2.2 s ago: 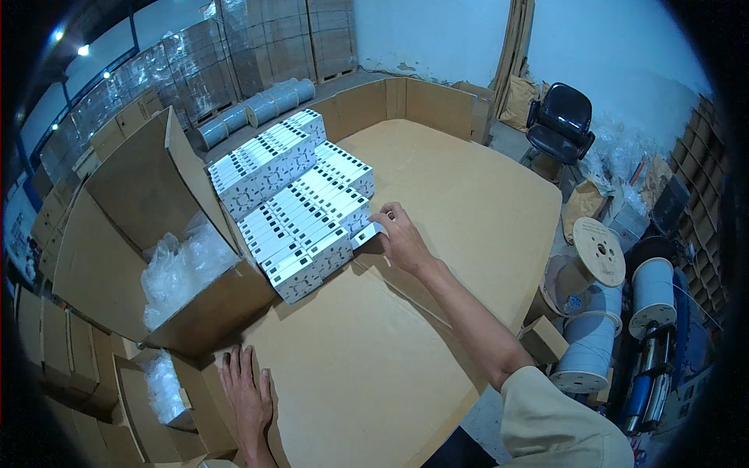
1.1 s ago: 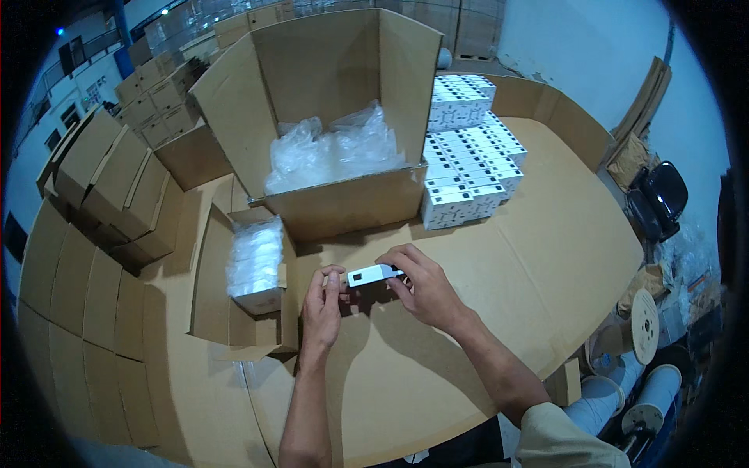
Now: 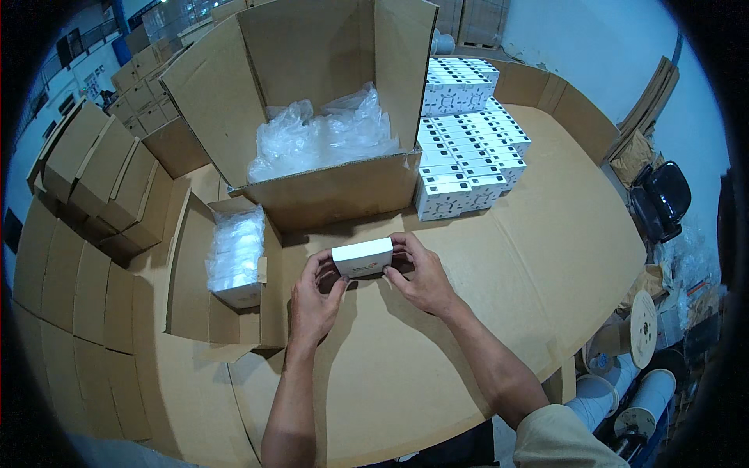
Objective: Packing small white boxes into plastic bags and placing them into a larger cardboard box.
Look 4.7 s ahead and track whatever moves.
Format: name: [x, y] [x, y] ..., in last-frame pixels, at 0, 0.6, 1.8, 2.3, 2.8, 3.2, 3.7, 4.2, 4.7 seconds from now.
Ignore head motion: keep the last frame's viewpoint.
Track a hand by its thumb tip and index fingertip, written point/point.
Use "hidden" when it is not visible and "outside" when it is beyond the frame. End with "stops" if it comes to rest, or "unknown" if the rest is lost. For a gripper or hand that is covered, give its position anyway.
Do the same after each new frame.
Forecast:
clear plastic bag: hidden hidden [293, 84] [349, 220] [379, 316] [384, 310] [396, 310] [354, 327] [346, 317]
left hand: [344, 280]/[334, 254] [286, 152]/[291, 144] [287, 84]/[280, 73] [345, 222]/[329, 203] [370, 311]/[362, 292] [349, 308]/[351, 308] [337, 302]/[334, 291] [310, 291]/[318, 307] [293, 289]/[304, 297]
right hand: [390, 269]/[388, 243] [407, 268]/[399, 243] [412, 275]/[406, 255] [425, 262]/[422, 253] [383, 300]/[382, 289] [399, 277]/[400, 276] [413, 266]/[417, 268] [375, 303]/[379, 294] [372, 335]/[373, 329]

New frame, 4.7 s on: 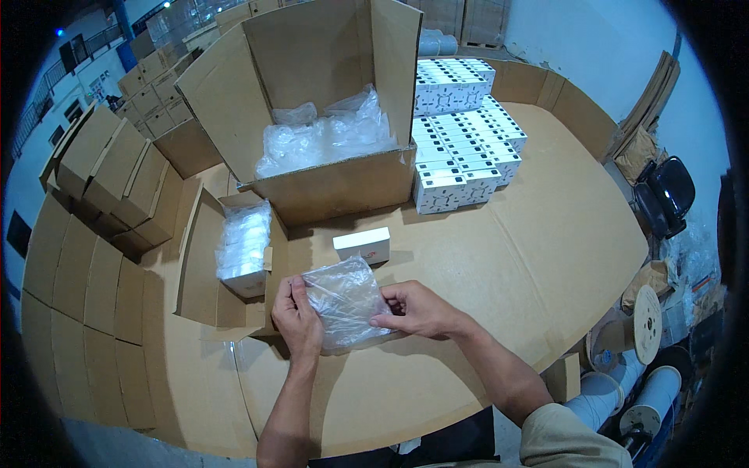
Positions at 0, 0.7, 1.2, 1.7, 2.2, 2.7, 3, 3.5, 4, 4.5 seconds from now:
clear plastic bag: [346, 304] [358, 305] [374, 269] [345, 299] [367, 305] [363, 307] [371, 304] [372, 315] [376, 313] [379, 315]
left hand: [297, 277]/[307, 286] [307, 280]/[320, 284] [317, 283]/[331, 272] [307, 281]/[321, 284] [337, 285]/[346, 291] [310, 283]/[329, 287] [341, 287]/[347, 293] [334, 286]/[342, 286] [355, 288]/[357, 290] [363, 292]/[361, 296]
right hand: [371, 322]/[373, 316] [404, 271]/[402, 257] [411, 259]/[409, 267] [372, 303]/[378, 303] [395, 264]/[384, 267] [400, 267]/[396, 275] [390, 271]/[392, 273] [380, 280]/[381, 283] [376, 284]/[375, 279] [393, 281]/[393, 265]

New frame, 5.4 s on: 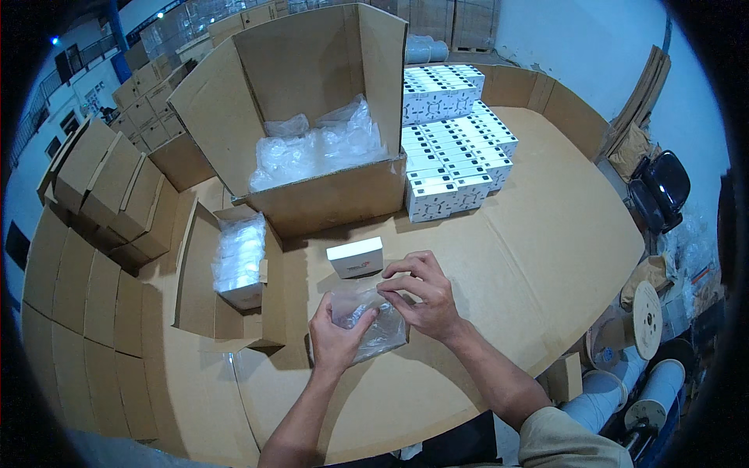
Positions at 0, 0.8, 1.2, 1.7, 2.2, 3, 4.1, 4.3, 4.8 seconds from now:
small white plastic box: [356, 257] [356, 257] [356, 257] [356, 257] [356, 257] [381, 224] [372, 242] [374, 251] [366, 263]
clear plastic bag: [367, 319] [370, 315] [365, 314] [366, 300] [355, 296] [362, 298] stops
left hand: [375, 311]/[353, 298] [386, 323]/[362, 298] [382, 325]/[360, 298] [377, 319]/[357, 298] [370, 314]/[348, 293] stops
right hand: [385, 295]/[383, 287] [377, 295]/[377, 291] [361, 303]/[358, 296] [400, 241]/[394, 232] [382, 264]/[370, 238] [402, 236]/[415, 213] [399, 249]/[410, 231] [399, 252]/[410, 232] [389, 255]/[396, 240]

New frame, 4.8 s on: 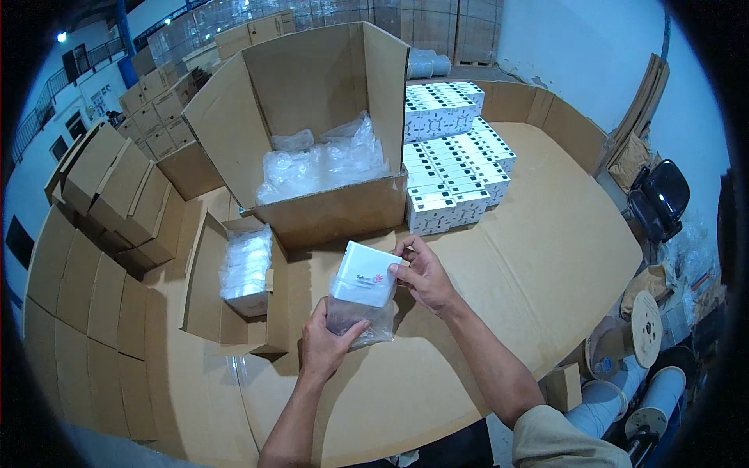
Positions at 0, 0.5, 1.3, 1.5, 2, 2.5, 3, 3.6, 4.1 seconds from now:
small white plastic box: [367, 275] [361, 288] [357, 294] [357, 294] [359, 300] [355, 288] stops
clear plastic bag: [362, 310] [361, 305] [355, 292] [354, 292] [357, 296] [354, 285] [359, 293] [356, 291] [354, 290]
left hand: [368, 322]/[348, 307] [361, 317]/[348, 301] [342, 286]/[340, 284] [341, 285]/[339, 283] [324, 284]/[338, 279] [336, 285]/[330, 266] [346, 296]/[348, 288] [339, 291]/[327, 292] [338, 287]/[320, 273]
right hand: [390, 268]/[396, 253] [386, 269]/[388, 263] [372, 277]/[367, 271] [372, 275]/[366, 270] [382, 268]/[372, 267] [376, 276]/[368, 255] [374, 292]/[367, 280] [375, 281]/[383, 280] [377, 295]/[368, 287]

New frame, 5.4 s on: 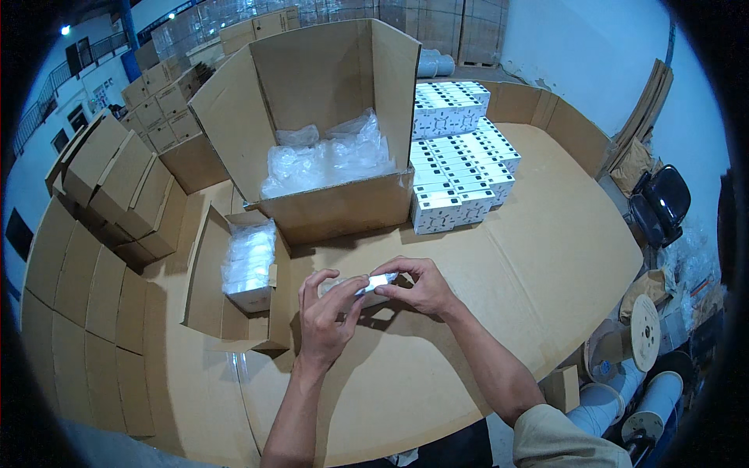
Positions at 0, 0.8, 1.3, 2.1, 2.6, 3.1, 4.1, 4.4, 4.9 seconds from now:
small white plastic box: [367, 289] [361, 290] [362, 291] [306, 267] [251, 286] [243, 293] [252, 305] stops
clear plastic bag: [365, 289] [361, 290] [362, 291] [303, 267] [247, 285] [241, 292] [250, 303] stops
left hand: [362, 301]/[364, 284] [361, 294]/[350, 275] [361, 294]/[353, 278] [351, 416]/[321, 385] [348, 419]/[321, 391] [346, 418]/[322, 390] [347, 419]/[323, 392] [354, 410]/[332, 380] [374, 312]/[364, 280]
right hand: [378, 290]/[374, 276] [377, 287]/[371, 269] [381, 291]/[372, 273] [342, 275]/[342, 257] [287, 287]/[288, 271] [282, 292]/[276, 275] [267, 296]/[273, 288] [289, 313]/[272, 273] [431, 282]/[427, 244]

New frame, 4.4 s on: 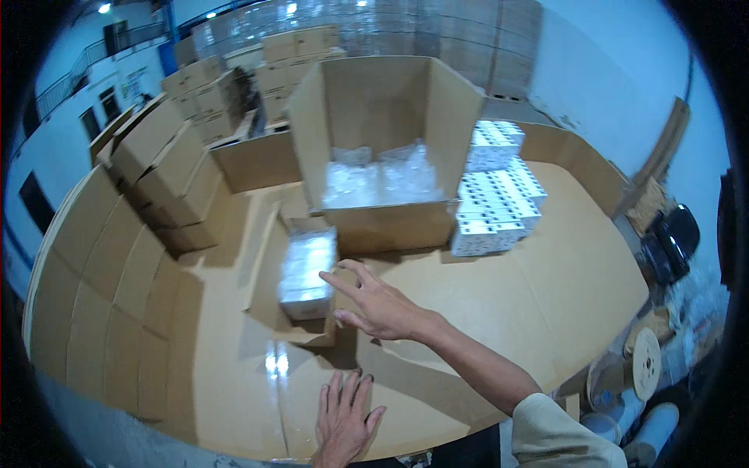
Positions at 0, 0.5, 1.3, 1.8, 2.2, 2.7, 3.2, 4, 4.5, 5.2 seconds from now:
small white plastic box: [509, 235] [509, 235] [509, 235] [508, 253] [492, 265] [411, 286] [405, 266] [405, 280] stops
left hand: [383, 410]/[367, 380] [410, 322]/[404, 292] [400, 298]/[393, 271] [402, 301]/[396, 275] [400, 305]/[392, 285] [380, 281]/[378, 281] [387, 286]/[378, 265] [386, 297]/[381, 279] [374, 299]/[376, 270] [408, 170]/[406, 157]
right hand: [341, 313]/[328, 276] [464, 299]/[464, 264] [507, 259]/[513, 229] [510, 267]/[510, 251] [499, 275]/[498, 261] [424, 294]/[421, 279] [427, 283]/[432, 269] [427, 294]/[426, 275] [438, 295]/[433, 275] [436, 298]/[435, 286]

